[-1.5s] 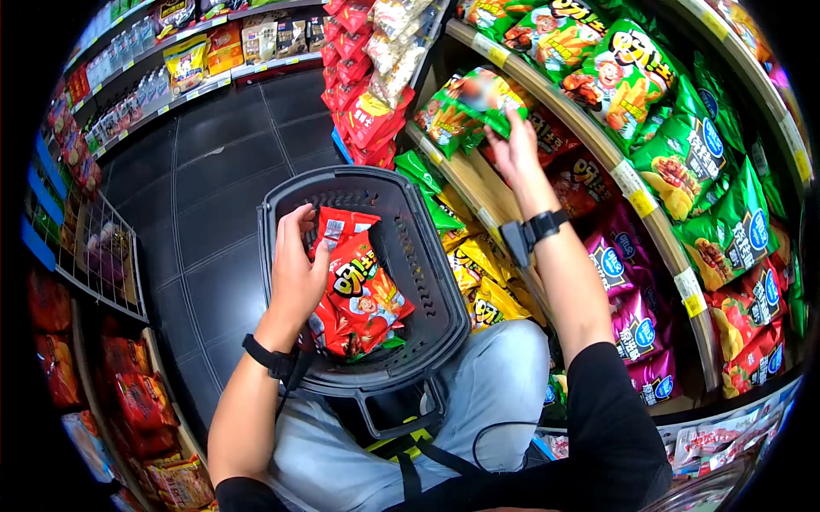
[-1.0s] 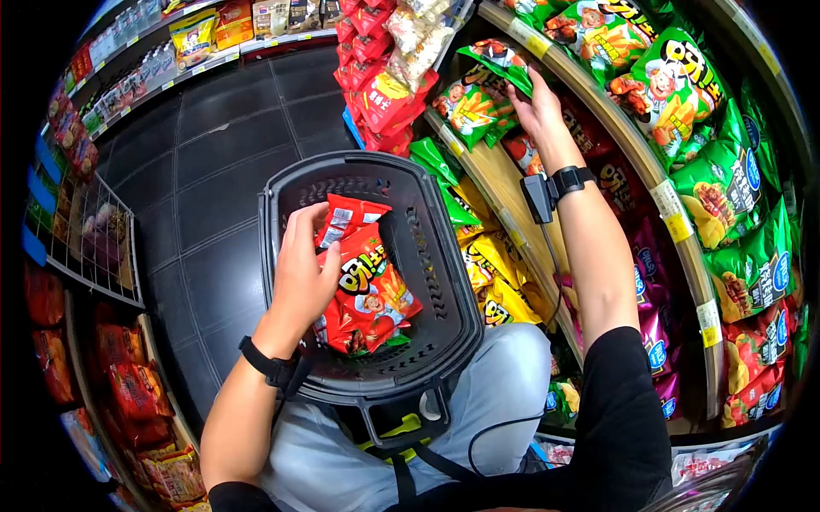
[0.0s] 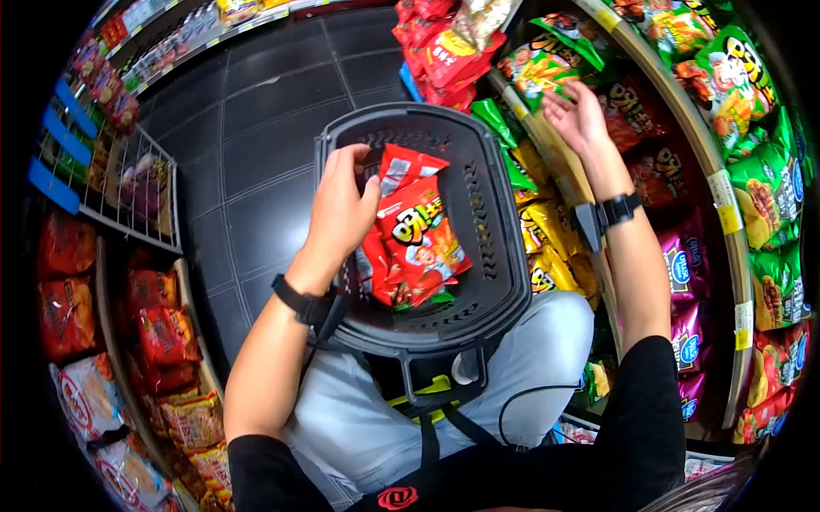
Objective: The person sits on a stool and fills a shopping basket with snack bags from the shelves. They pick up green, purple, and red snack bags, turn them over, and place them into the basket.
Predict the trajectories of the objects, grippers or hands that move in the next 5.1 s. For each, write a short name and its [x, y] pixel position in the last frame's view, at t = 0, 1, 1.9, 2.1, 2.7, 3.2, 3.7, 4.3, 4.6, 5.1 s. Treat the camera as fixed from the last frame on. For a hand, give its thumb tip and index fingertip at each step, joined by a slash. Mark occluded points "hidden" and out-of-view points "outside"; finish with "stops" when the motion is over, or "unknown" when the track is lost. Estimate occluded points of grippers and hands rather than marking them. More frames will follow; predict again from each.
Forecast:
red snack bag: [422, 236] [429, 212] [515, 222] [579, 174] [636, 172] [641, 182] [651, 184] [647, 190] stops
left hand: [375, 175]/[365, 149] [387, 195]/[379, 182] [461, 217]/[456, 196] [448, 201]/[441, 186] [441, 213]/[437, 191] [441, 217]/[437, 195] [441, 222]/[437, 202] [420, 200]/[417, 195] [404, 191]/[406, 187] [414, 197]/[414, 196]
right hand: [568, 73]/[558, 79] [437, 205]/[438, 197] [540, 205]/[528, 187] [601, 169]/[596, 158] [650, 168]/[647, 183] [601, 175]/[598, 158] [618, 186]/[620, 172] [562, 209]/[574, 185] [524, 248]/[531, 225] [563, 289]/[564, 278]

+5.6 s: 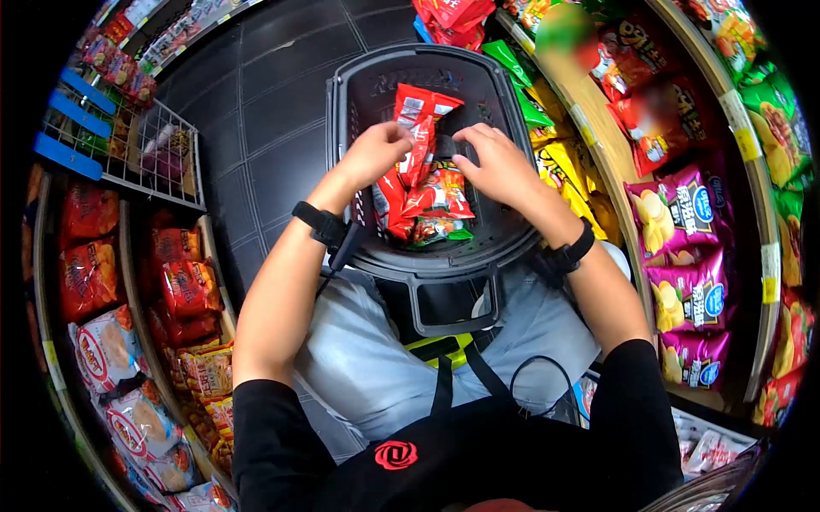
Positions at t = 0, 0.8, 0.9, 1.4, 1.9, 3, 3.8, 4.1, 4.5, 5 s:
red snack bag: [416, 151] [419, 143] [422, 137] [418, 133] [461, 125] [464, 151] [498, 131] [501, 118] [472, 154] [471, 139]
left hand: [413, 138]/[412, 139] [422, 181]/[413, 178] [419, 167]/[413, 170] [422, 175]/[413, 175] [386, 74]/[399, 85] [460, 123]/[459, 101] [466, 151]/[469, 134] [454, 138]/[460, 125] [425, 149]/[432, 147] [397, 84]/[419, 108]
right hand: [457, 155]/[460, 136] [490, 175]/[489, 152] [494, 173]/[494, 151] [492, 172]/[492, 150] [504, 142]/[509, 111] [512, 104]/[499, 108] [556, 84]/[544, 86] [569, 84]/[560, 78] [553, 89]/[528, 102] [530, 112]/[519, 111]

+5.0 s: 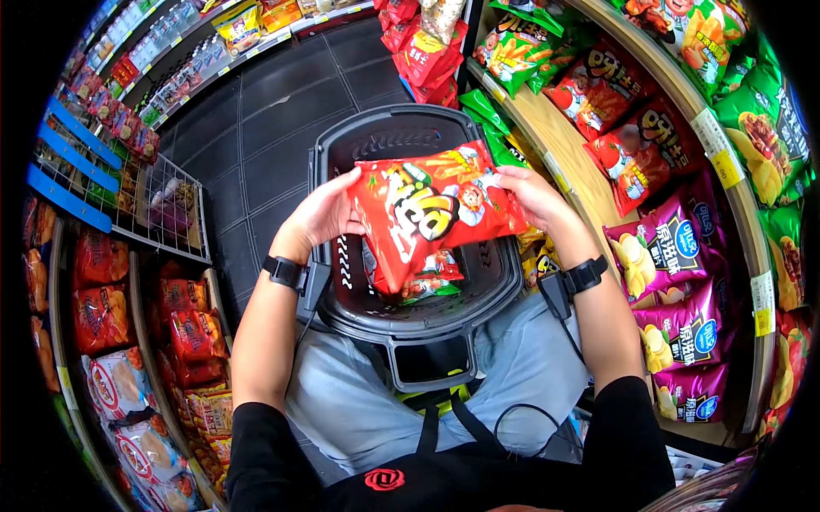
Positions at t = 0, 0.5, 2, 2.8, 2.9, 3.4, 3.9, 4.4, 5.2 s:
red snack bag: [433, 209] [423, 191] [443, 250] [585, 113] [590, 107] [586, 106] [580, 98] [578, 90] [570, 99]
left hand: [356, 163]/[381, 183] [372, 177]/[382, 164] [391, 201]/[403, 196] [350, 159]/[377, 172] [352, 159]/[378, 172] [358, 161]/[383, 173] [355, 172]/[376, 179] [362, 173]/[380, 180] [401, 269]/[392, 269]
right hand: [494, 172]/[485, 171] [494, 177]/[480, 170] [460, 244]/[438, 210] [602, 126]/[622, 124] [611, 121]/[628, 123] [546, 136]/[551, 127] [548, 138]/[551, 134] [526, 133]/[540, 107] [453, 181]/[452, 173]

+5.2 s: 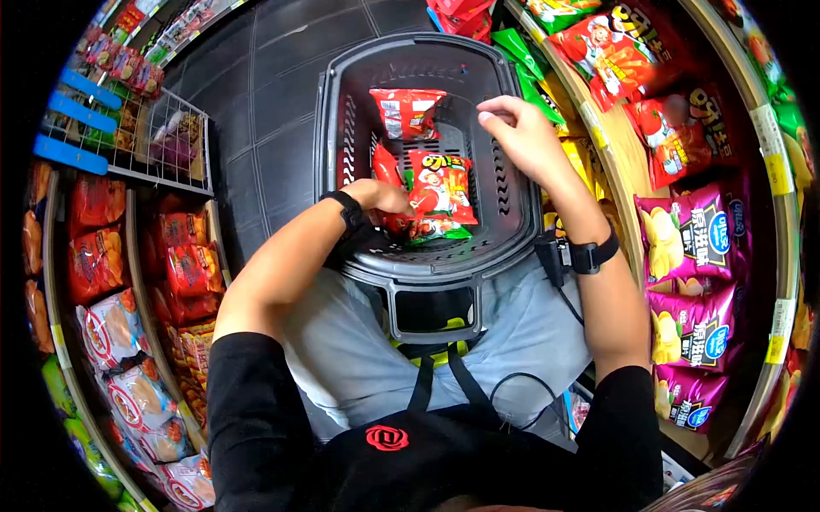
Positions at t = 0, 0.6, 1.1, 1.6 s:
red snack bag: [389, 182] [400, 184] [421, 148] [478, 68]
left hand: [411, 206]/[401, 205] [410, 220]/[400, 225] [398, 150]/[398, 147] [398, 97]/[415, 72]
right hand: [481, 113]/[480, 105] [493, 122]/[493, 118] [490, 125]/[490, 121] [514, 86]/[491, 103]

